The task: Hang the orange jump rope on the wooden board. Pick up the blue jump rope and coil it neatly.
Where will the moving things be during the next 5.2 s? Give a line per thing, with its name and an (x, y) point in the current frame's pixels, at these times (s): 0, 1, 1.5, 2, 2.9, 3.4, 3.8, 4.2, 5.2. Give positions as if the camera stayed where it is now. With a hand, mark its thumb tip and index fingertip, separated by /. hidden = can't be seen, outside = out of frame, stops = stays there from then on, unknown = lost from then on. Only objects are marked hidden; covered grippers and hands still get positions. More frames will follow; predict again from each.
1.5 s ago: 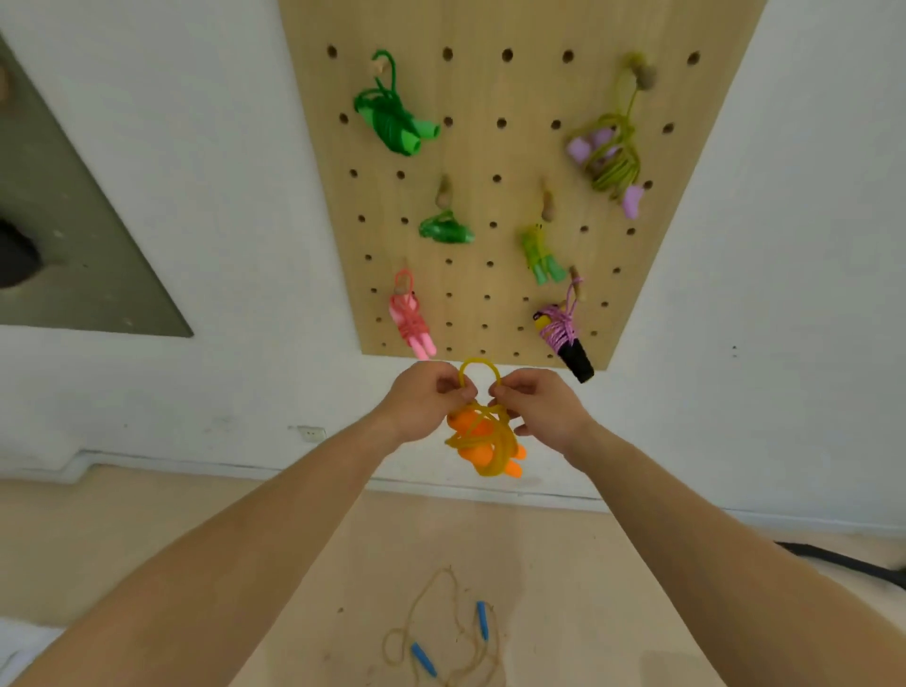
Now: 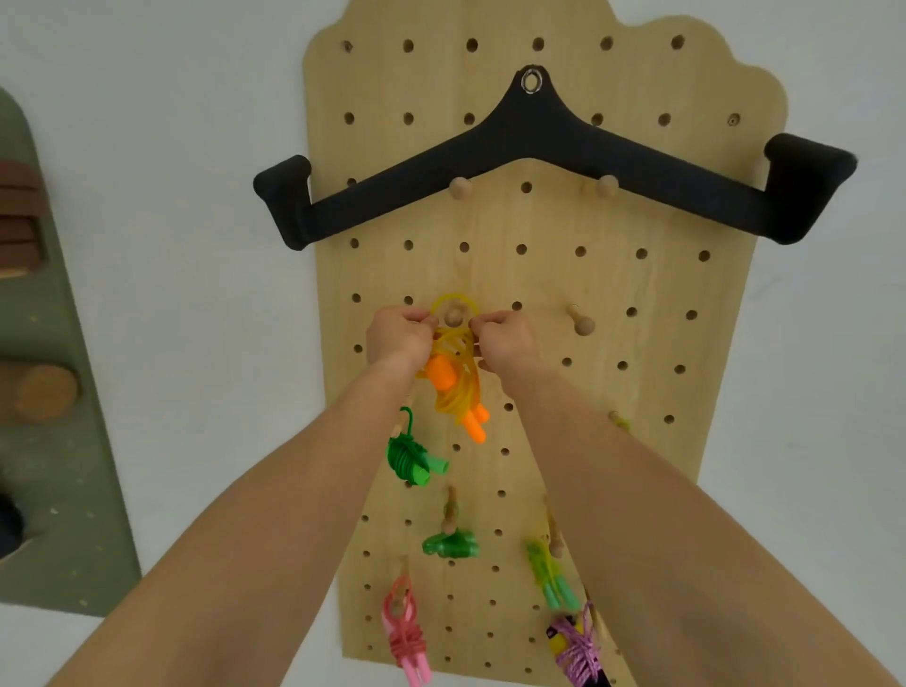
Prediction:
left hand: (431, 313)/(429, 310) (382, 428)/(381, 425) (439, 579)/(434, 569) outside outside outside outside outside outside
right hand: (474, 322)/(464, 326) (503, 441)/(508, 407) (521, 569)/(522, 530) outside outside outside outside outside outside

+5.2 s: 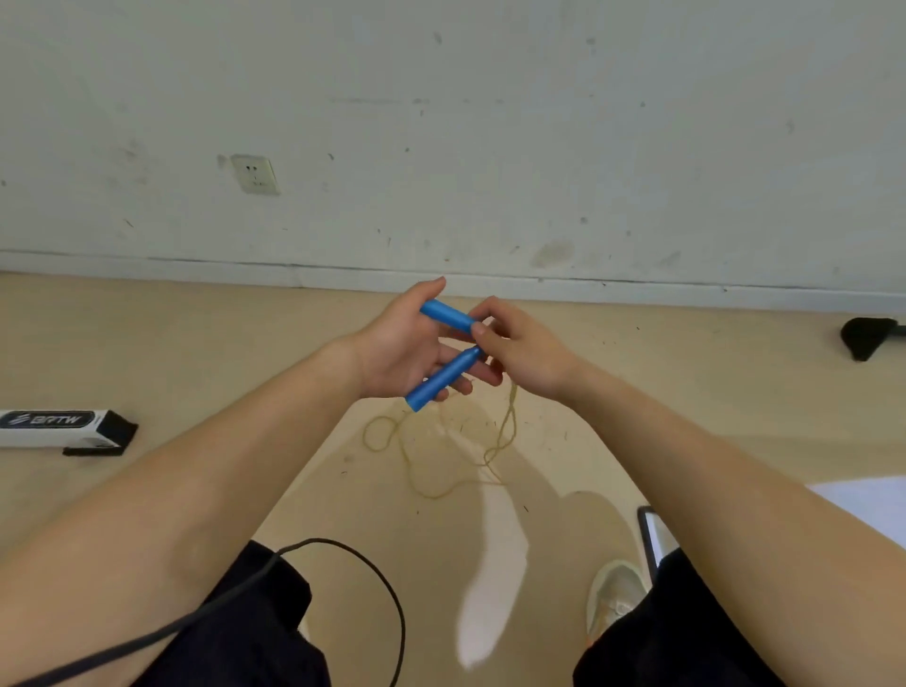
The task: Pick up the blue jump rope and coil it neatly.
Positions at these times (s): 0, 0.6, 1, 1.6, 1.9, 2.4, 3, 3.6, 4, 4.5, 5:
blue-handled jump rope: (450, 371) (454, 341) (467, 387) (460, 408) (459, 410) (449, 423) (464, 452) (445, 447) (446, 384) (435, 396) (454, 372)
left hand: (448, 285)/(485, 341) (445, 321)/(454, 321) (483, 338)/(481, 369) (483, 340)/(493, 373) (484, 365)/(505, 377) (477, 385)/(498, 388) (487, 379)/(506, 403) (478, 382)/(495, 401) (436, 325)/(454, 327) (440, 328)/(445, 314) (445, 342)/(438, 325)
right hand: (475, 322)/(468, 330) (490, 328)/(483, 327) (482, 339)/(475, 345) (476, 336)/(479, 322) (487, 336)/(490, 319) (494, 358)/(494, 362) (482, 389)/(502, 369) (491, 345)/(493, 345) (468, 356)/(461, 378) (448, 377)/(422, 356) (426, 411)/(422, 386)

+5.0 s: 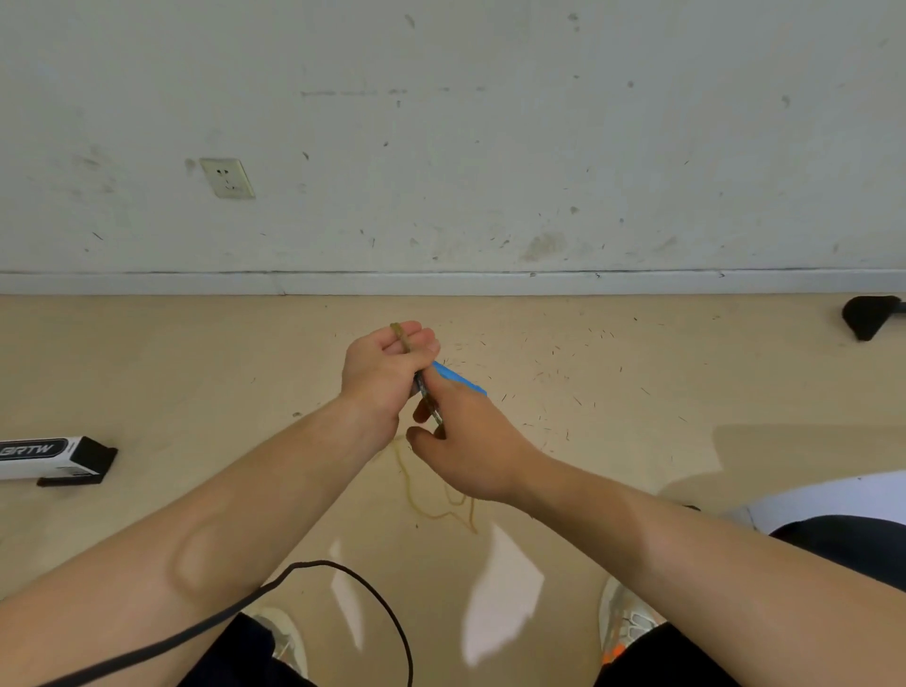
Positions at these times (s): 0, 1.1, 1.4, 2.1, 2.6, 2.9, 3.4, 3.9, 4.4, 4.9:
blue-handled jump rope: (446, 380) (439, 418) (447, 426) (448, 357) (435, 336) (450, 400) (450, 451) (427, 371) (447, 360) (445, 366)
left hand: (433, 348)/(425, 330) (427, 369)/(439, 344) (430, 379)/(443, 359) (408, 340)/(415, 320) (406, 326)/(396, 317) (426, 369)/(432, 351) (444, 407)/(455, 388) (420, 346)/(419, 326) (429, 352)/(407, 342) (420, 351)/(420, 336)
right hand: (414, 428)/(409, 399) (456, 371)/(448, 382) (447, 372)/(450, 382) (434, 400)/(414, 371) (440, 386)/(439, 427) (468, 397)/(474, 404) (465, 391)/(467, 419) (451, 373)/(429, 353) (429, 417)/(416, 355) (460, 383)/(502, 404)

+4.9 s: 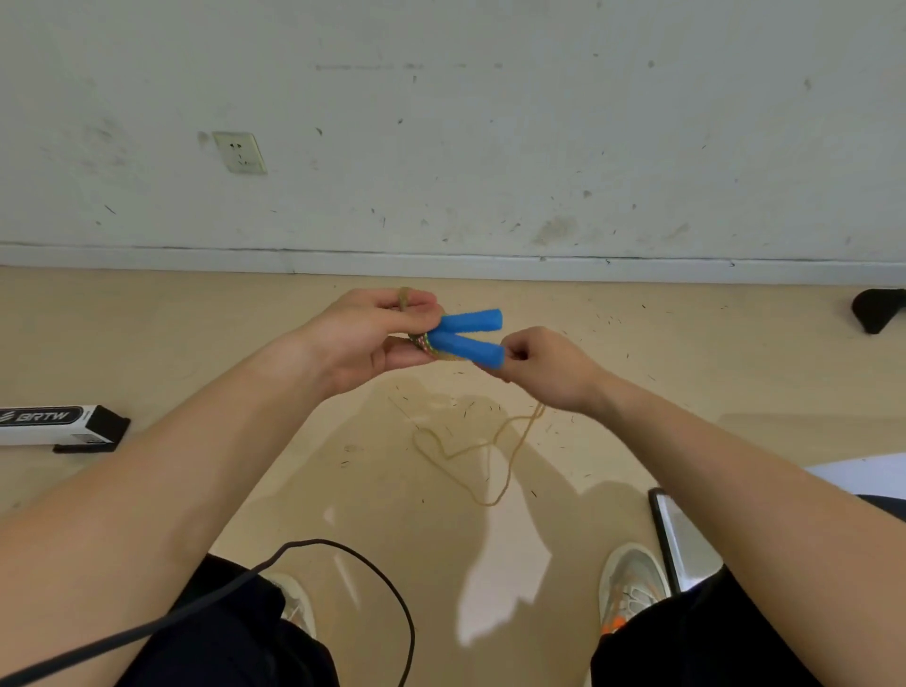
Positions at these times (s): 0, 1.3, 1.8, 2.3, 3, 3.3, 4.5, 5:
blue-handled jump rope: (462, 337) (468, 338) (459, 334) (453, 373) (469, 320) (453, 311) (455, 344) (462, 342)
left hand: (438, 321)/(438, 306) (452, 327)/(424, 316) (444, 312)/(436, 298) (455, 351)/(448, 308) (454, 300)/(422, 300) (435, 292)/(409, 293) (464, 340)/(450, 301) (462, 354)/(440, 310)
right hand: (476, 354)/(517, 376) (450, 385)/(442, 330) (468, 369)/(483, 402) (484, 341)/(470, 361) (472, 358)/(435, 326) (461, 360)/(455, 382) (485, 349)/(459, 369) (481, 359)/(455, 362)

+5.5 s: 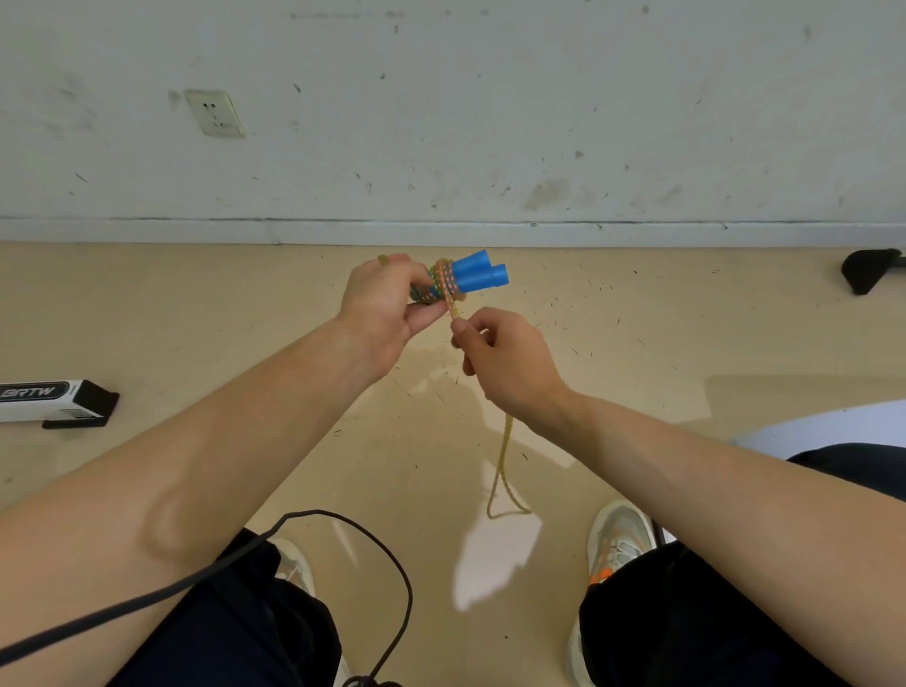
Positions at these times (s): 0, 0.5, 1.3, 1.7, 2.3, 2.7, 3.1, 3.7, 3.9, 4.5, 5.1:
blue-handled jump rope: (456, 278) (455, 297) (452, 293) (450, 301) (436, 289) (435, 292) (437, 297) (448, 324) (456, 333) (468, 348) (497, 387)
left hand: (433, 278)/(425, 264) (450, 290)/(438, 266) (451, 284)/(422, 255) (451, 281)/(409, 282) (438, 270)/(436, 273) (446, 287)/(413, 243) (445, 287)/(409, 239) (449, 306)/(409, 268) (462, 318)/(428, 272) (494, 381)/(459, 291) (514, 437)/(512, 347)
right hand: (461, 314)/(457, 342) (473, 320)/(513, 340) (477, 301)/(465, 294) (458, 331)/(430, 304) (457, 316)/(475, 354) (491, 297)/(473, 320) (483, 305)/(486, 327) (507, 319)/(485, 331) (494, 324)/(479, 337) (482, 334)/(477, 356) (497, 329)/(508, 336)

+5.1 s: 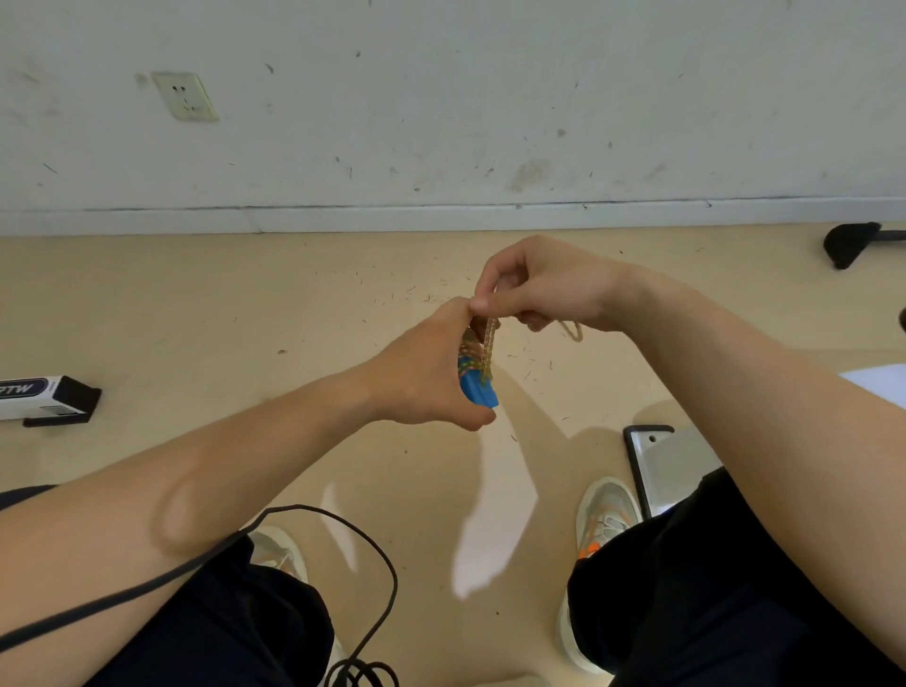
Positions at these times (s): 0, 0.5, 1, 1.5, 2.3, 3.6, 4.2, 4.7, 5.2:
blue-handled jump rope: (476, 365) (463, 368) (471, 324) (456, 323) (453, 325) (449, 365) (449, 351) (456, 353) (446, 356)
left hand: (494, 415)/(491, 325) (478, 410)/(486, 324) (501, 311)/(496, 267) (381, 221)/(453, 235) (398, 221)/(452, 247) (445, 265)/(473, 303) (449, 249)/(471, 279) (449, 263)/(463, 286) (440, 279)/(447, 291)
right hand: (474, 307)/(485, 314) (504, 285)/(453, 303) (481, 215)/(485, 244) (465, 243)/(486, 268) (459, 254)/(471, 294) (463, 282)/(457, 290) (462, 269)/(458, 271) (461, 281)/(453, 275) (451, 290)/(449, 288)

